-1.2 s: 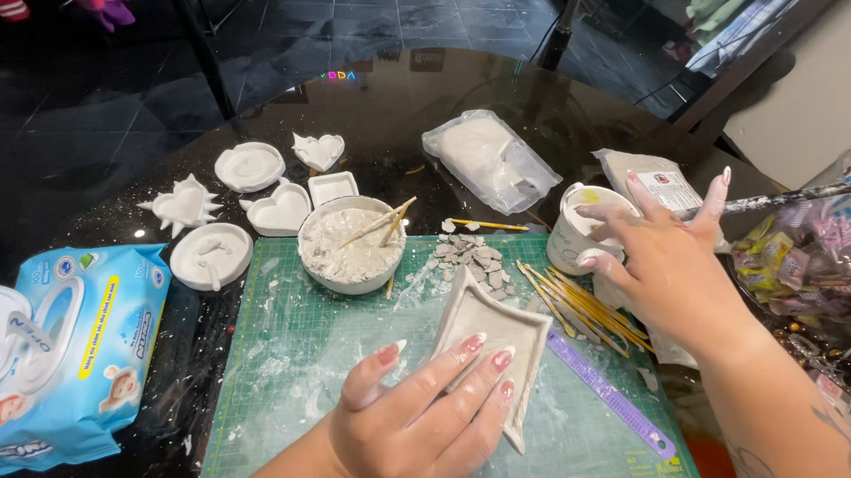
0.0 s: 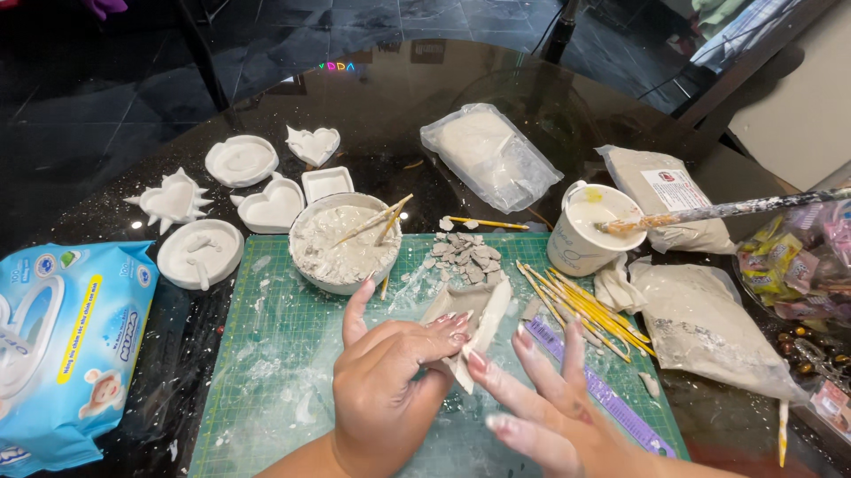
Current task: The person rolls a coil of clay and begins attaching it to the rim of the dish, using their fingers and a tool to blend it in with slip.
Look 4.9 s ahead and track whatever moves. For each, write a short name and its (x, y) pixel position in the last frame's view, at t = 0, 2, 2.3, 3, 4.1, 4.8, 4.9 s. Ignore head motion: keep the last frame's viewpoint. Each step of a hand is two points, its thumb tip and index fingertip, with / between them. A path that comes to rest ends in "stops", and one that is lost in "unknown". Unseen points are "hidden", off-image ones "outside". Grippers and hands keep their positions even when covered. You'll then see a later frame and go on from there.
gray rectangular clay dish: (468, 327) (470, 337) (474, 338) (470, 345) (489, 403) (488, 391) (486, 389)
left hand: (449, 339)/(458, 350) (477, 359)/(446, 375) (467, 350)/(457, 359) (460, 371)/(469, 383) (485, 406)/(506, 399) (510, 404)/(494, 401) (503, 404)/(496, 397)
right hand: (533, 465)/(491, 403) (539, 410)/(524, 330) (537, 401)/(504, 350) (588, 418)/(553, 358) outside/(603, 356) (653, 444)/(600, 391) (692, 451)/(636, 386)

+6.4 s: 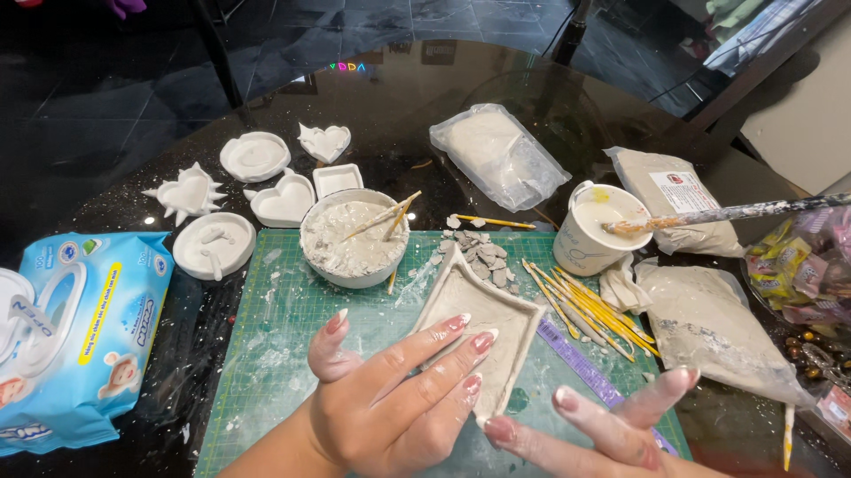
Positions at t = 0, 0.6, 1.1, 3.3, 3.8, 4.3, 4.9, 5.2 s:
gray rectangular clay dish: (481, 332) (483, 336) (485, 345) (479, 349) (485, 351) (485, 356) (479, 352) (484, 358)
left hand: (459, 407)/(462, 406) (466, 423)/(476, 415) (469, 428)/(476, 422) (462, 374)/(436, 394) (457, 391)/(457, 395) (442, 406)/(456, 411) (447, 398)/(455, 399) (448, 413)/(455, 418)
right hand: (442, 374)/(444, 325) (439, 375)/(444, 335) outside/(545, 415) (554, 331)/(546, 323) (560, 461)/(534, 392) (644, 345)/(596, 304) (586, 359)/(522, 343) (565, 413)/(535, 344)

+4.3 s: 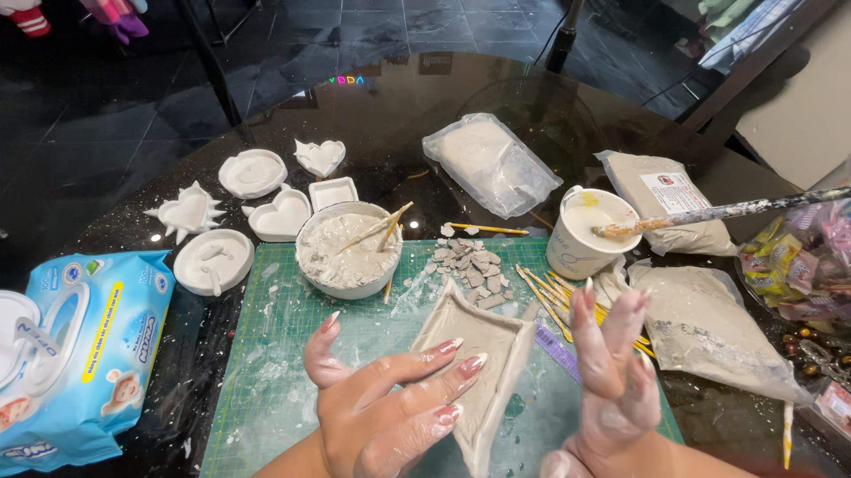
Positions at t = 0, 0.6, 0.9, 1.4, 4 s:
left hand: (431, 414)/(445, 419) (437, 406)/(443, 407) (438, 421)/(446, 426) (452, 440)/(477, 411) (436, 418)/(439, 425)
right hand: (641, 347)/(590, 307) (582, 362)/(516, 349) (559, 417)/(527, 350) (599, 473)/(583, 375) (585, 464)/(569, 432)

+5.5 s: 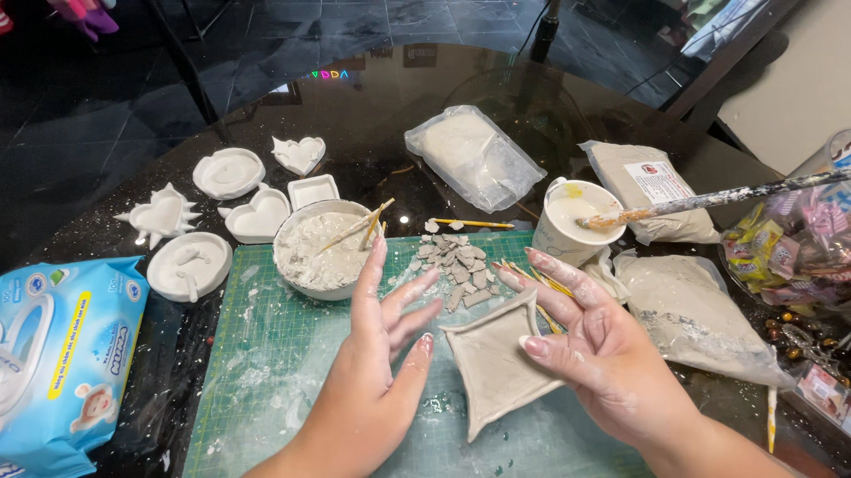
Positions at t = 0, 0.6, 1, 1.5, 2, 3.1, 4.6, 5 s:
gray rectangular clay dish: (503, 361) (470, 380) (423, 329) (451, 358) (454, 363) (458, 392) (440, 378) (449, 397)
left hand: (420, 342)/(383, 251) (469, 375)/(419, 303) (425, 328)/(368, 276) (441, 350)/(423, 285) (447, 357)/(427, 287) (458, 379)/(408, 285) (442, 369)/(410, 277) (449, 384)/(434, 286)
right hand: (528, 352)/(527, 259) (542, 353)/(535, 261) (579, 239)/(580, 203) (558, 223)/(561, 156) (606, 449)/(560, 353) (564, 455)/(506, 396) (562, 439)/(498, 430) (567, 466)/(515, 397)

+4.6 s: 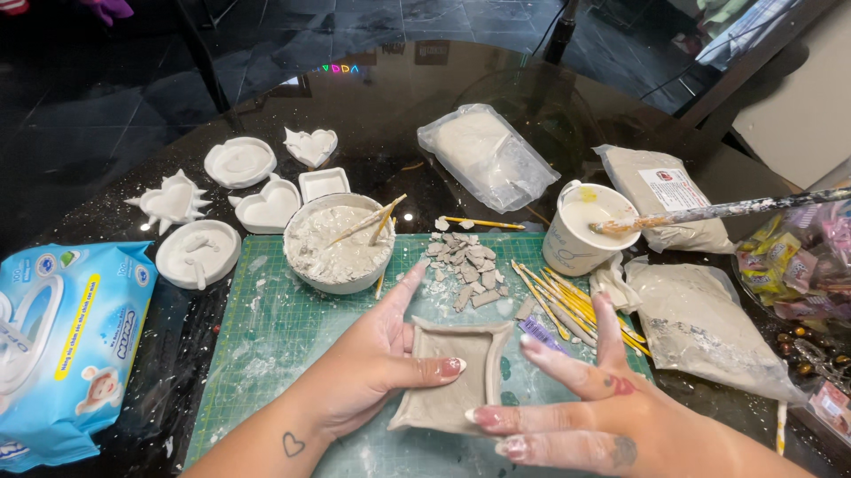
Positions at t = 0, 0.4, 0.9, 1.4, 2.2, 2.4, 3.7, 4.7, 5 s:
gray rectangular clay dish: (449, 378) (459, 398) (458, 392) (455, 393) (451, 385) (456, 392) (454, 391) stops
left hand: (454, 370)/(422, 275) (461, 386)/(445, 286) (460, 386)/(448, 283) (459, 385)/(441, 285) (455, 381)/(441, 278) (460, 383)/(446, 282) (459, 385)/(447, 283) (453, 383)/(436, 276) (454, 387)/(441, 276)
right hand: (575, 447)/(509, 434) (581, 475)/(530, 402) (579, 457)/(537, 451) (590, 460)/(531, 394) (578, 467)/(522, 433) outside/(524, 388) outside/(518, 435) (543, 468)/(495, 451) (559, 474)/(499, 443)

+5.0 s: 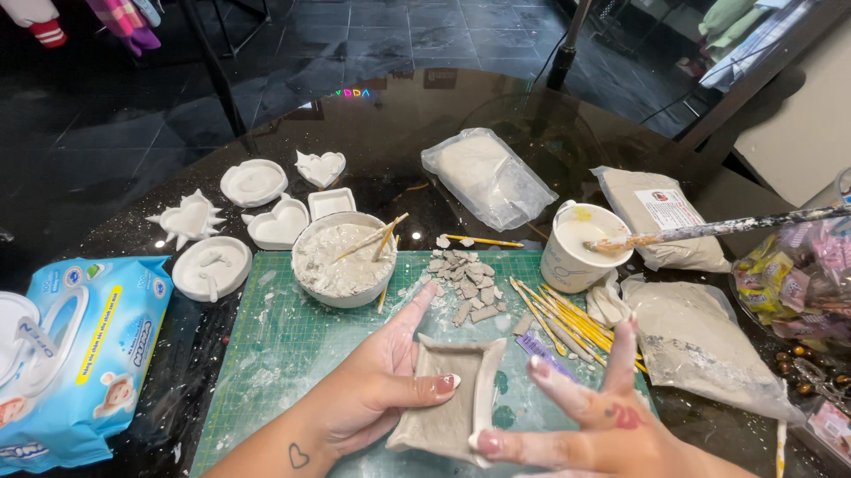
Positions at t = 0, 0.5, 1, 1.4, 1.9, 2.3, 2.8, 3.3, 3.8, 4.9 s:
gray rectangular clay dish: (448, 398) (452, 405) (450, 395) (446, 383) (448, 368) (441, 353) (443, 355) (445, 358) (451, 363) (460, 376)
left hand: (451, 391)/(442, 288) (455, 396)/(446, 296) (451, 388)/(441, 292) (445, 377)/(426, 289) (447, 361)/(424, 283) (432, 339)/(400, 295) (435, 341)/(407, 294) (439, 346)/(408, 298) (446, 352)/(408, 286) (464, 369)/(424, 298)
right hand: outside/(496, 448) (557, 441)/(511, 422) (542, 468)/(493, 448) (536, 472)/(503, 397) outside outside/(458, 460) (486, 474)/(460, 446) outside/(506, 419) (608, 335)/(550, 325) (574, 260)/(578, 192)

